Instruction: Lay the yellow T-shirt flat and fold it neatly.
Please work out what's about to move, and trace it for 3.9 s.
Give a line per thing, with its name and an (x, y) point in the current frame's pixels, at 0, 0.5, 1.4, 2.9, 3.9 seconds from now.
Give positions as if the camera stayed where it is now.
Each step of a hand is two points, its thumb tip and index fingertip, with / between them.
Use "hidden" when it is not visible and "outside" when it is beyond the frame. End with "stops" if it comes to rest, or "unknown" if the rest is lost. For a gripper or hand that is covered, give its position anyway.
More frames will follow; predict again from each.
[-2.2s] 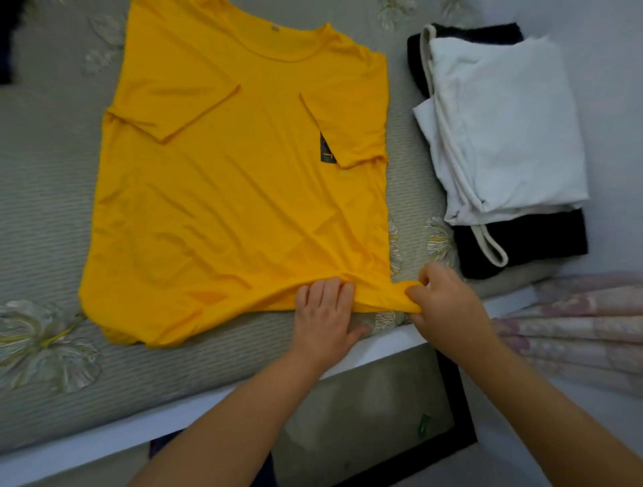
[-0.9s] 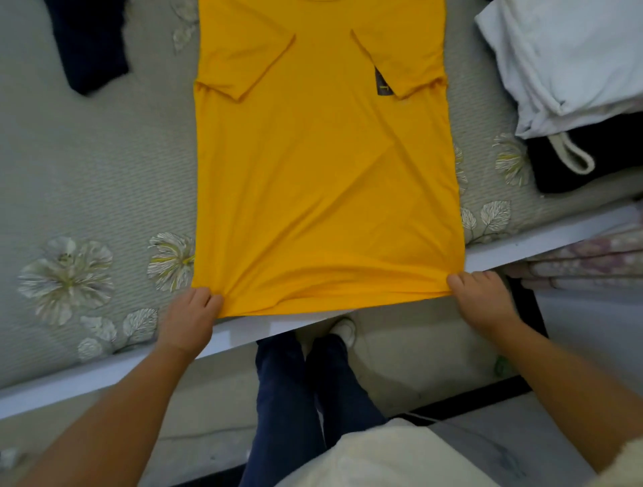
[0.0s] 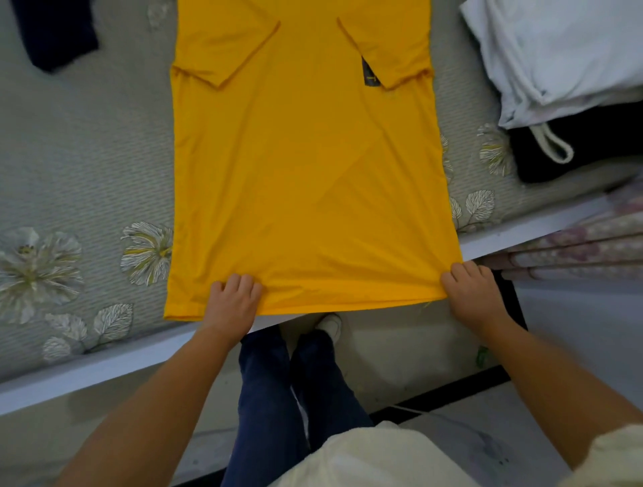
yellow T-shirt: (306, 136) (316, 117) (303, 20) (305, 10) (300, 22)
left hand: (247, 301)/(251, 296) (183, 249)/(191, 241) outside (156, 82)/(169, 92) (268, 77)/(249, 95)
right hand: (456, 283)/(454, 284) (474, 232)/(467, 235) outside (309, 96)/(321, 103) (445, 78)/(437, 94)

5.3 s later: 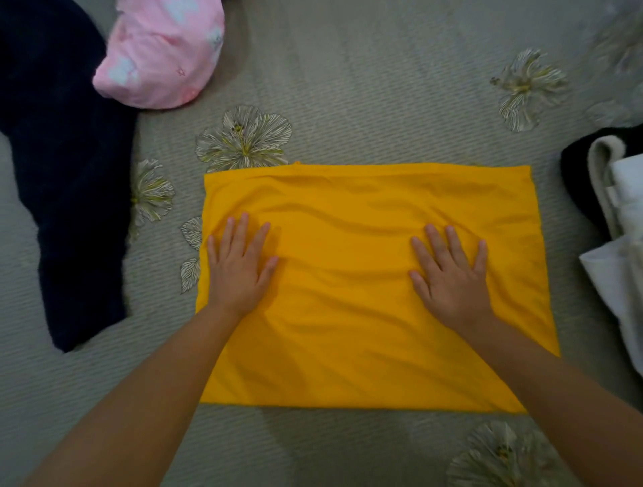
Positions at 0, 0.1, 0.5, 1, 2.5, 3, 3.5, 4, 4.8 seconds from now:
yellow T-shirt: (372, 286) (372, 286) (378, 295) (401, 368) outside outside (342, 456) (353, 429) outside
left hand: (285, 250)/(261, 219) (239, 265)/(216, 239) (211, 308)/(211, 295) (301, 480)/(289, 451) outside outside (269, 331)/(266, 321) (299, 400)/(295, 366) outside
right hand: (411, 269)/(419, 246) (400, 294)/(407, 267) (325, 404)/(323, 409) outside outside outside (484, 480)/(481, 469) (433, 455)/(450, 424) outside

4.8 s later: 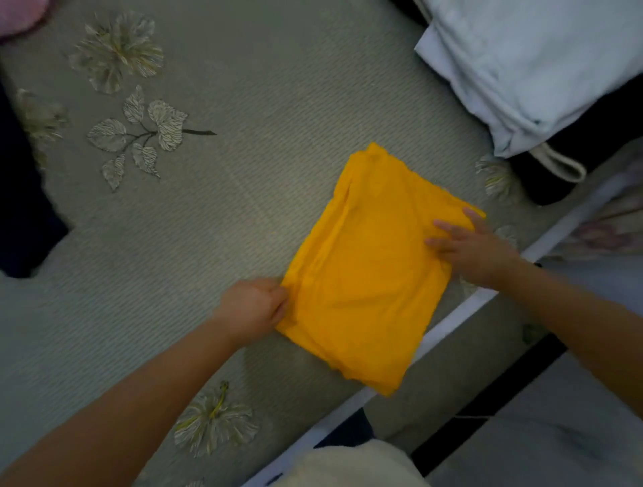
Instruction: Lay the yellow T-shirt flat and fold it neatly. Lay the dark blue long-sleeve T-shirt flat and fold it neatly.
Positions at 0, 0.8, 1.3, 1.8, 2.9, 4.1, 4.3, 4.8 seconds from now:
yellow T-shirt: (374, 266) (422, 252) (437, 242) outside outside hidden hidden hidden
dark blue long-sleeve T-shirt: (20, 201) (20, 201) (20, 201) (20, 201) (20, 201) (20, 201) outside (68, 204)
left hand: (286, 305)/(268, 318) (338, 225)/(369, 221) (353, 235)/(360, 233) outside (429, 42)/(436, 17) outside outside (114, 267)/(99, 240)
right hand: (462, 274)/(451, 262) (339, 325)/(365, 304) (435, 322)/(432, 275) outside (487, 105)/(490, 79) (13, 199)/outside (10, 199)/(3, 194) (248, 280)/(253, 281)

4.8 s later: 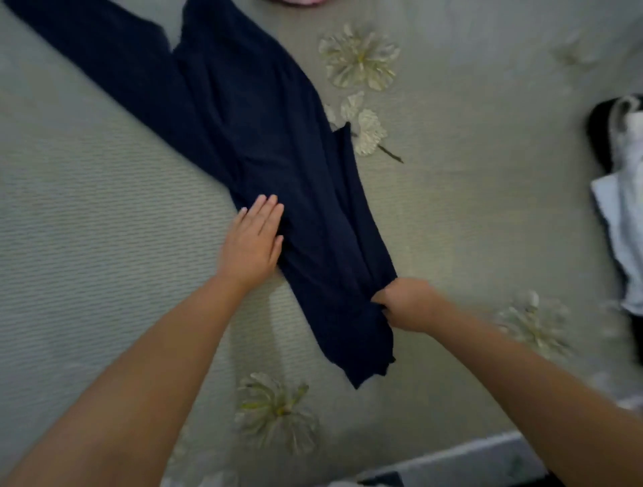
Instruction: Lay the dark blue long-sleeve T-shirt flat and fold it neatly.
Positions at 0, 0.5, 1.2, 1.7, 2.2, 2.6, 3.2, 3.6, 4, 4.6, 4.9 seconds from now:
dark blue long-sleeve T-shirt: (276, 161) (354, 268) (407, 279) (403, 258) (444, 276) (451, 276) (437, 273) (444, 267) (474, 255) hidden hidden
left hand: (279, 232)/(275, 202) (356, 328)/(351, 281) (366, 312)/(363, 265) (248, 284)/(251, 265) (402, 194)/(394, 156) (376, 253)/(371, 231) (304, 285)/(305, 280) (372, 209)/(363, 206) (381, 151)/(379, 158) unknown
right hand: (382, 304)/(374, 305) (456, 341)/(465, 312) (551, 295)/(563, 282) (395, 312)/(382, 302) (635, 262)/(611, 267) (495, 261)/(499, 243) (543, 295)/(539, 288) (489, 204)/(496, 177) (525, 176)/(516, 173) unknown

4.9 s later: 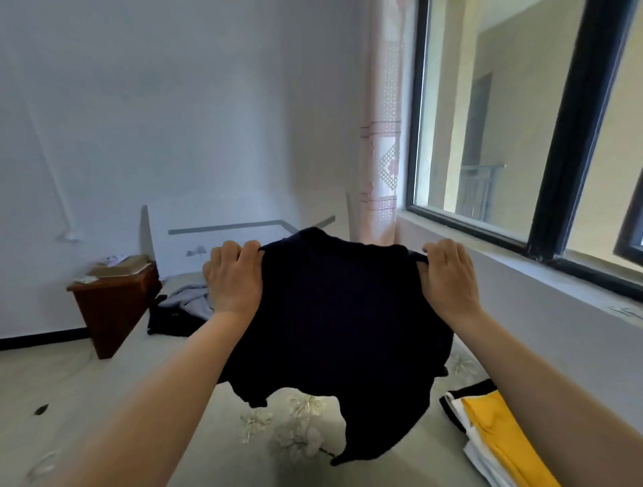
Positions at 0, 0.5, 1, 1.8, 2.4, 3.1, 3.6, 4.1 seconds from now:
dark blue long-sleeve T-shirt: (337, 321) outside outside outside outside outside (305, 484) outside
left hand: (254, 250)/(251, 251) (93, 324)/(96, 326) (220, 413)/(211, 419) (264, 440)/(260, 421) (246, 464)/(237, 449) (250, 420)/(246, 424) (261, 419)/(252, 414) outside
right hand: (421, 258)/(428, 259) (408, 314)/(438, 316) (348, 400)/(363, 406) (315, 437)/(319, 419) (305, 454)/(313, 445) (355, 410)/(363, 411) (337, 406)/(343, 401) outside

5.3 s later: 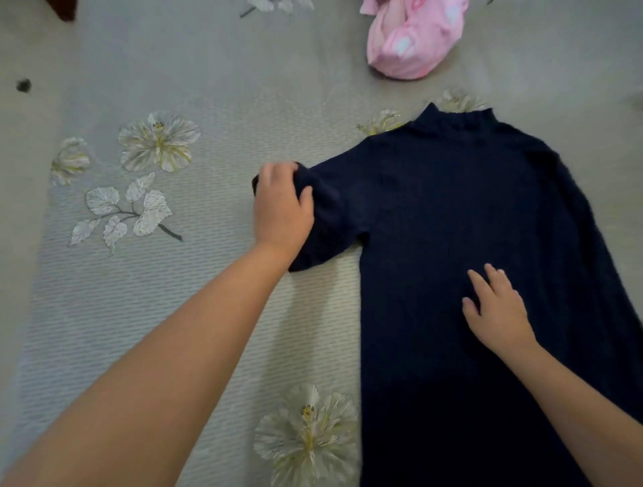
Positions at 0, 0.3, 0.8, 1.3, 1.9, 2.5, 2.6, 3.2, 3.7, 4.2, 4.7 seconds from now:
dark blue long-sleeve T-shirt: (467, 291) (529, 288) (473, 278) (477, 271) (465, 261) (470, 236) (463, 234) (462, 260) (451, 283) (581, 245) (459, 269)
left hand: (302, 183)/(291, 169) (578, 198)/(562, 158) (382, 255)/(367, 219) (389, 259)/(377, 230) (335, 249)/(345, 227) (353, 148)/(346, 157) (344, 158)/(340, 157) (401, 215)/(378, 194) (519, 238)/(507, 208) (500, 216)/(492, 190) (398, 231)/(367, 211)
right hand: (464, 299)/(472, 272) (597, 315)/(599, 296) (540, 233)/(559, 210) (580, 208)/(577, 200) (545, 204)/(535, 194) (539, 190)/(532, 187) (527, 189)/(520, 183) (516, 203)/(521, 184) (636, 372)/(642, 370) outside (503, 235)/(507, 216)

